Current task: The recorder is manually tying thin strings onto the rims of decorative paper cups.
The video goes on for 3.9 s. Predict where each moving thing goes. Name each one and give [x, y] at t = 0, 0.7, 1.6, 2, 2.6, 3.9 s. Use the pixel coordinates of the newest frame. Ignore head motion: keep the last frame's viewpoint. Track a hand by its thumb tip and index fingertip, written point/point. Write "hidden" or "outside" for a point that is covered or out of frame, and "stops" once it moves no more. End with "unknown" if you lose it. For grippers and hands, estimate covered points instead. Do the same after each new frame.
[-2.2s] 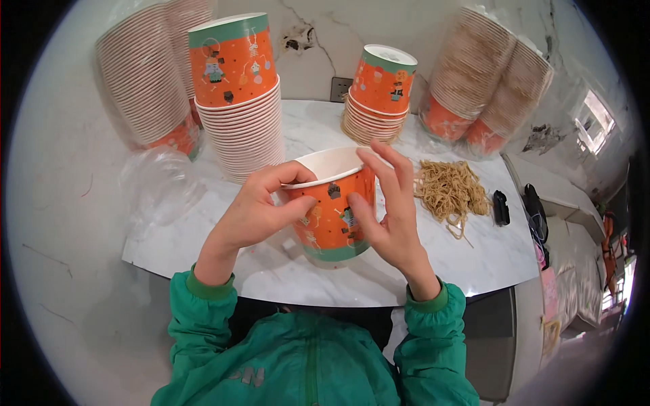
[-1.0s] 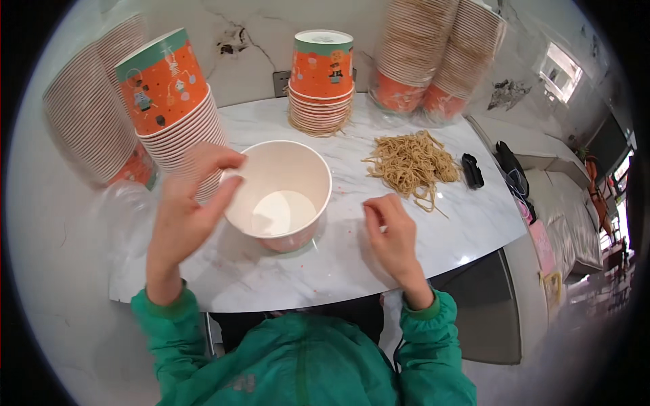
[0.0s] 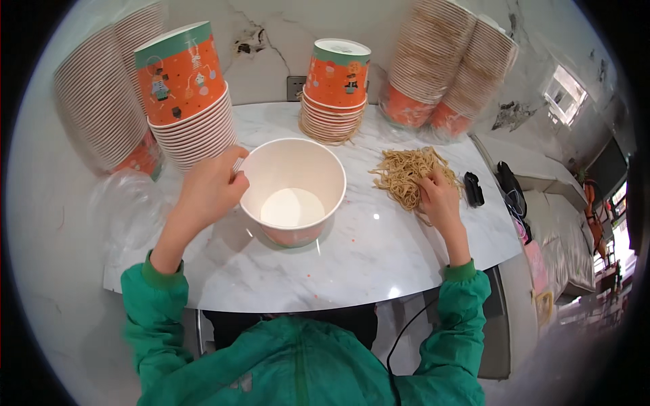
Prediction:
orange paper cup: [292, 192] [293, 191] [283, 178] stops
pile of tan strings: [411, 175] [406, 183] [403, 187] [410, 184] [404, 178] [402, 171]
left hand: [240, 175]/[244, 160] [255, 218]/[260, 208] [401, 251]/[406, 230] [383, 190]/[383, 183] [398, 188]/[406, 172] [413, 195]/[420, 173]
right hand: [421, 187]/[419, 184] [424, 165]/[429, 167] [446, 200]/[447, 193] [425, 232]/[427, 229] [440, 197]/[438, 192] [434, 221]/[435, 221]

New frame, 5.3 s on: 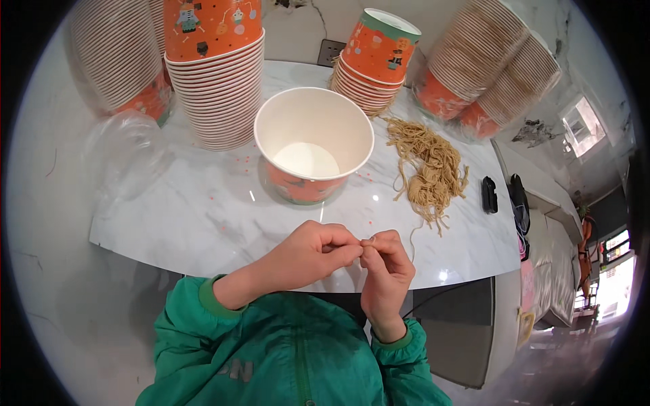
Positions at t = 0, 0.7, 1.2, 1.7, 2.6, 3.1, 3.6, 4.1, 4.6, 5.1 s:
orange paper cup: [313, 145] [313, 145] [313, 145] [313, 145] [302, 143] [305, 144] [303, 148] [304, 151] [307, 150] [291, 170]
single tan string: [398, 254] [391, 274] [390, 276] [387, 278] [389, 270] [391, 270] [388, 269] [384, 269] [388, 267] [390, 265]
left hand: [356, 251]/[359, 259] [323, 244]/[328, 240] [308, 242]/[311, 238] [296, 247]/[299, 242] [308, 193]/[326, 175] [310, 196]/[335, 174] [322, 180]/[320, 184] [325, 180]/[323, 182] [328, 176]/[330, 182] [326, 212]/[342, 203]
right hand: [362, 251]/[365, 243] [335, 250]/[339, 227] [323, 243]/[324, 238] [319, 243]/[321, 244] [336, 193]/[333, 190] [331, 192]/[331, 191] [335, 185]/[332, 189] [338, 183]/[336, 188] [342, 186]/[339, 191] [350, 210]/[347, 211]

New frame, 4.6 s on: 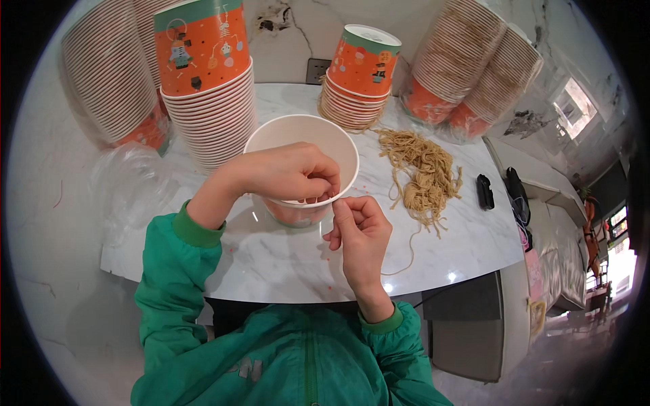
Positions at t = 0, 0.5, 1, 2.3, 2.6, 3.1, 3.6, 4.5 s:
orange paper cup: [302, 171] [289, 191] [285, 178] stops
single tan string: [388, 273] [389, 271] [397, 263] [403, 267] [403, 256] [409, 259] [410, 266] [400, 267]
left hand: [323, 194]/[326, 199] [324, 228]/[338, 218] [312, 206]/[330, 197] [327, 246]/[332, 243] [333, 266]/[333, 272] [320, 268]/[320, 262] [303, 224]/[320, 218] [315, 196]/[318, 192]
right hand: [338, 202]/[335, 206] [347, 224]/[345, 224] [362, 226]/[359, 228] [342, 251]/[343, 245] [352, 268]/[343, 254] [334, 268]/[337, 254] [342, 226]/[343, 227] [330, 200]/[330, 203]

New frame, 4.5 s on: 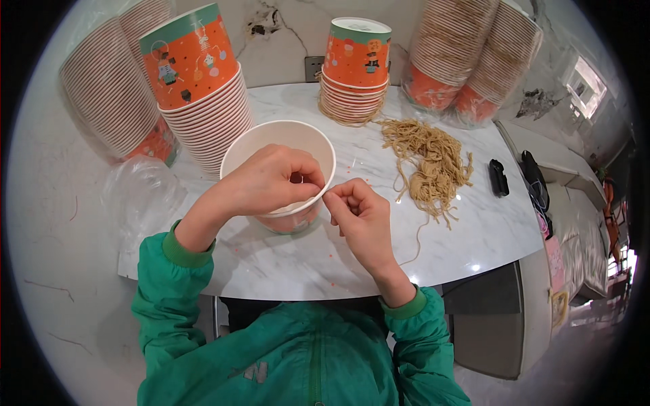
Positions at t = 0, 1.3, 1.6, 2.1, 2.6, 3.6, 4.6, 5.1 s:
single tan string: [404, 262] [320, 220] [320, 219] [310, 233] [302, 234] [269, 232] [270, 236] [282, 238]
left hand: [312, 192]/[316, 187] [311, 231]/[315, 223] [314, 238]/[313, 235] [295, 236]/[296, 237] [295, 243]/[295, 242] [267, 242]/[259, 237] [267, 242]/[259, 238] [274, 248]/[260, 234]
right hand: [328, 195]/[329, 198] [312, 242]/[311, 245] [316, 242]/[320, 242] [326, 248]/[327, 239] [307, 248]/[305, 239] [275, 233]/[271, 229] [279, 236]/[278, 231] [290, 255]/[285, 246]

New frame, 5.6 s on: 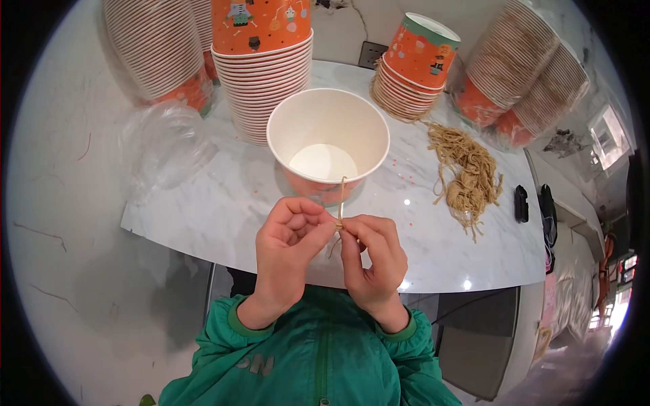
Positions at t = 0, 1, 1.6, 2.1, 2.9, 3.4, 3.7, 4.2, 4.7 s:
single tan string: [339, 220] [352, 226] [348, 225] [355, 228] [357, 231] [346, 230] [347, 235] [350, 228] [340, 287]
left hand: [328, 224]/[317, 209] [344, 224]/[336, 220] [340, 235]/[340, 230] [344, 238]/[345, 235] [343, 222]/[346, 214] [331, 214]/[331, 212] [331, 204]/[332, 202] [340, 259]/[366, 251] [331, 193]/[358, 181]
right hand: [346, 231]/[349, 220] [363, 232]/[357, 223] [356, 236]/[350, 223] [357, 243]/[367, 214] [356, 247]/[369, 226] [352, 250]/[364, 231] [350, 254]/[361, 234] [349, 290]/[342, 280] [355, 358]/[340, 359]

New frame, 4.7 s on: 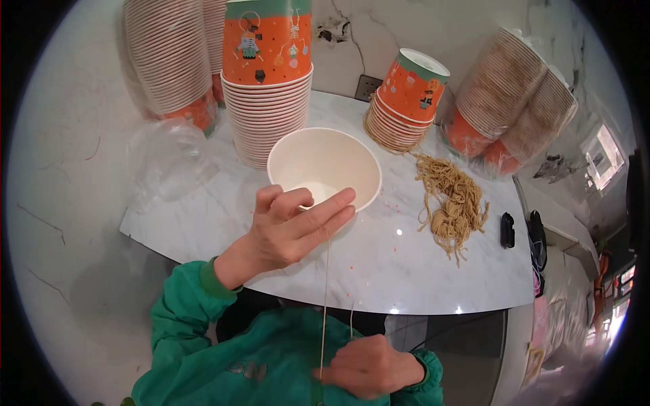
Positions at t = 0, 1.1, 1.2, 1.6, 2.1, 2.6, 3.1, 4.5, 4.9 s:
orange paper cup: [324, 178] [337, 179] [343, 178] [343, 178] [343, 178] [343, 178] [343, 178] [333, 179] [334, 179]
single tan string: [325, 304] [360, 174] [372, 180] [380, 193] [380, 189] [384, 190] [384, 191] [376, 179] [376, 180]
left hand: [321, 218]/[344, 208] [286, 137]/[304, 128] [299, 152]/[315, 136] [310, 193]/[308, 185] [339, 274]/[349, 246] [328, 277]/[330, 275] [343, 281]/[350, 279] [324, 218]/[341, 207] [324, 221]/[342, 207]
right hand: [337, 371]/[323, 370] [411, 219]/[411, 218] [405, 228]/[406, 230] [406, 238]/[397, 247] [403, 243]/[395, 249] [415, 244]/[406, 245] [417, 243]/[408, 243] [345, 238]/[353, 238] [347, 230]/[352, 232]

